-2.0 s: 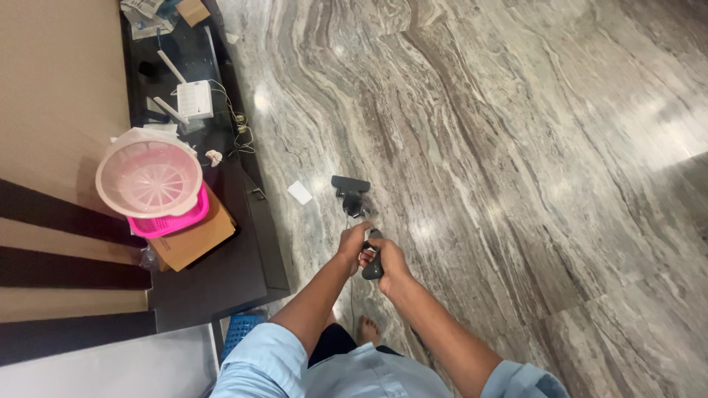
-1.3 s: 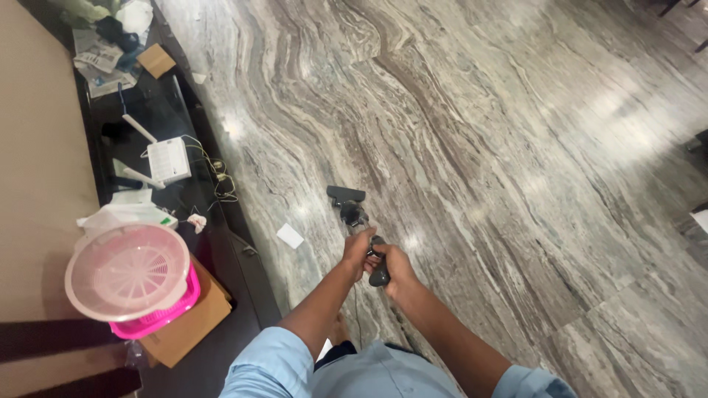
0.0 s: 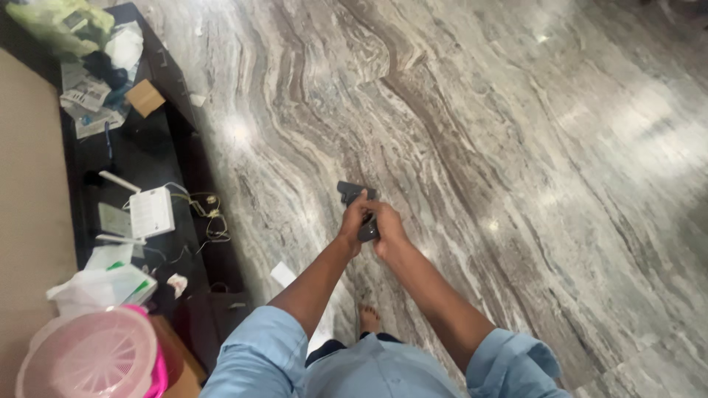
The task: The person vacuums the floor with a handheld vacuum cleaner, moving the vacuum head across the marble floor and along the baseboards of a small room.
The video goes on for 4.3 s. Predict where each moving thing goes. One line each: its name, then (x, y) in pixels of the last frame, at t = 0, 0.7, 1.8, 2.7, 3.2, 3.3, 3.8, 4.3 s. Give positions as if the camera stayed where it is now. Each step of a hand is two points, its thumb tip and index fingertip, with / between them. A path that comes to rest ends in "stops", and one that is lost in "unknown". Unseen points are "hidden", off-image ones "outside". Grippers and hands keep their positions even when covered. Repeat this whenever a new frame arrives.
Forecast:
black stick vacuum cleaner: (353, 196) (358, 158) (361, 106) (389, 56) (386, 43) (384, 39) (372, 11) outside
left hand: (364, 192)/(376, 202) (364, 159)/(374, 171) (382, 104)/(389, 120) (400, 57)/(410, 74) (398, 37)/(405, 61) (396, 32)/(402, 56) outside/(394, 23) outside/(390, 11)
right hand: (368, 203)/(368, 205) (367, 179)/(367, 175) (386, 116)/(393, 109) (410, 70)/(411, 69) (406, 48)/(405, 47) (404, 45)/(403, 44) (391, 15)/(391, 14) (390, 6)/(390, 3)

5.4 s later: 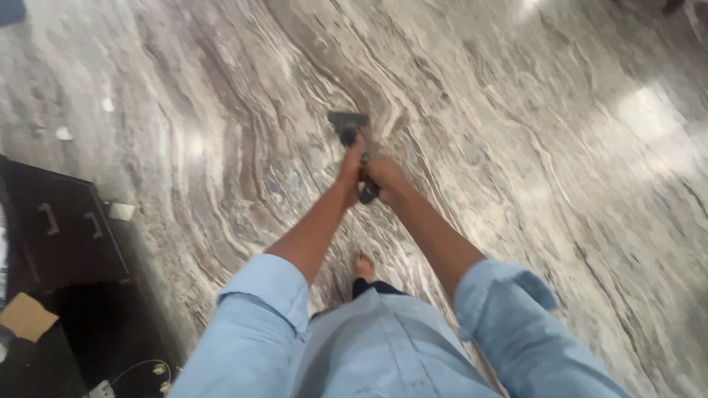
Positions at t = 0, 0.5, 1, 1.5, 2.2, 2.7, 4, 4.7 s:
black stick vacuum cleaner: (350, 135) (362, 117) (362, 113) (352, 86) (328, 56) (338, 42) (397, 13) outside
left hand: (358, 140)/(372, 145) (358, 129)/(367, 141) (355, 100)/(371, 114) (351, 64)/(361, 86) (350, 44)/(361, 72) (355, 36)/(361, 62) outside/(396, 6) outside
right hand: (362, 168)/(361, 170) (391, 134)/(378, 144) (402, 89)/(365, 128) (356, 89)/(352, 94) (374, 43)/(364, 58) (370, 38)/(364, 47) outside outside

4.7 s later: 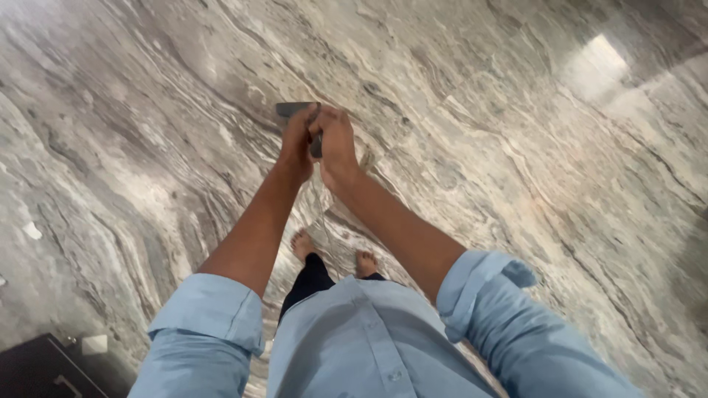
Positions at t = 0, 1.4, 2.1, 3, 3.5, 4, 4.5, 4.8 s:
black stick vacuum cleaner: (314, 135) outside outside outside outside outside outside outside
left hand: (311, 106)/(322, 112) outside outside outside outside outside outside outside
right hand: (318, 120)/(317, 116) outside outside outside outside outside outside outside

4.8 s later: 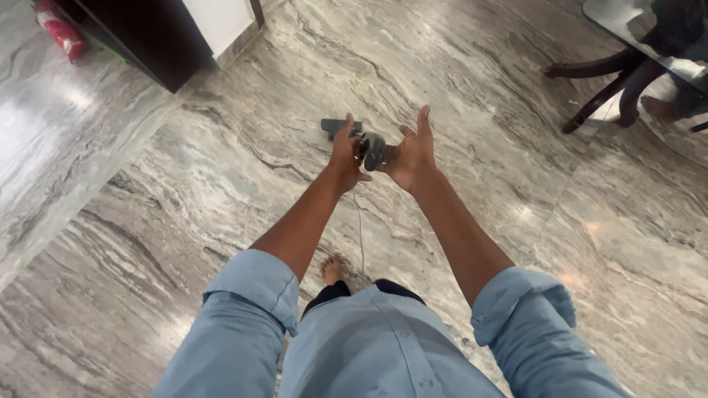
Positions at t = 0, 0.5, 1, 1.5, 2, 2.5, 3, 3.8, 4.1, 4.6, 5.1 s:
black stick vacuum cleaner: (360, 142) (360, 107) (379, 60) (388, 24) outside outside outside outside outside outside outside
left hand: (347, 114)/(366, 137) (351, 84)/(376, 107) (374, 42)/(395, 66) outside/(404, 29) outside outside outside outside outside outside outside
right hand: (431, 108)/(401, 128) (375, 90)/(381, 99) (395, 60)/(398, 56) outside/(396, 20) outside outside outside outside outside outside outside

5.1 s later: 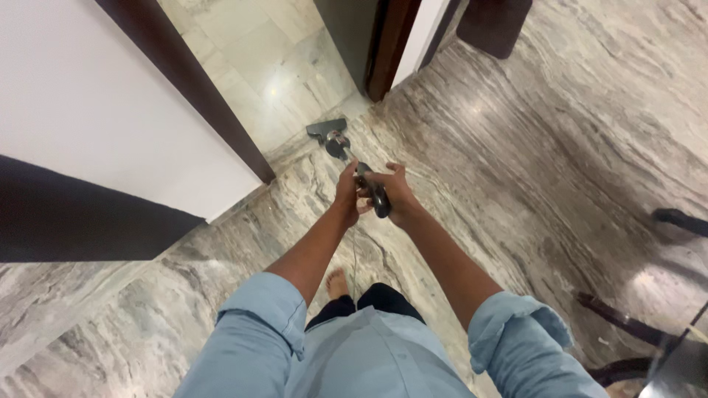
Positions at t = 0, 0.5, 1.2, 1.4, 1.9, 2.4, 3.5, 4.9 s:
black stick vacuum cleaner: (337, 145) (329, 110) (332, 53) (332, 46) (320, 16) outside outside outside
left hand: (353, 159)/(367, 178) (340, 120)/(354, 141) (341, 61)/(358, 83) (340, 50)/(347, 80) (329, 22)/(339, 53) outside/(332, 20) outside outside
right hand: (372, 174)/(388, 165) (366, 113)/(347, 135) (366, 53)/(351, 74) (364, 44)/(353, 60) (349, 14)/(340, 30) outside/(340, 9) outside outside

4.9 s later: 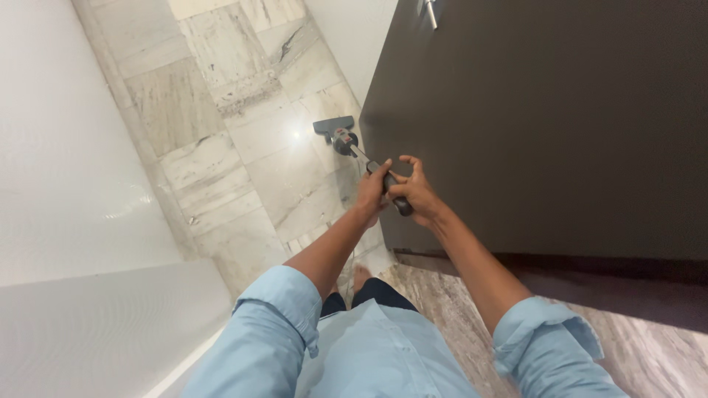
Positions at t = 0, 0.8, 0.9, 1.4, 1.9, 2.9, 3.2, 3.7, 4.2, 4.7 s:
black stick vacuum cleaner: (346, 143) (349, 89) (348, 87) (337, 62) (322, 38) outside outside outside outside outside
left hand: (387, 164)/(384, 171) (366, 103)/(371, 115) (365, 94)/(376, 109) (360, 72)/(366, 94) (355, 46)/(368, 72) outside/(353, 15) outside/(351, 2) outside outside outside
right hand: (391, 194)/(401, 159) (385, 126)/(400, 105) (386, 115)/(398, 107) (369, 93)/(385, 79) (369, 66)/(384, 48) (347, 10)/outside outside outside outside outside

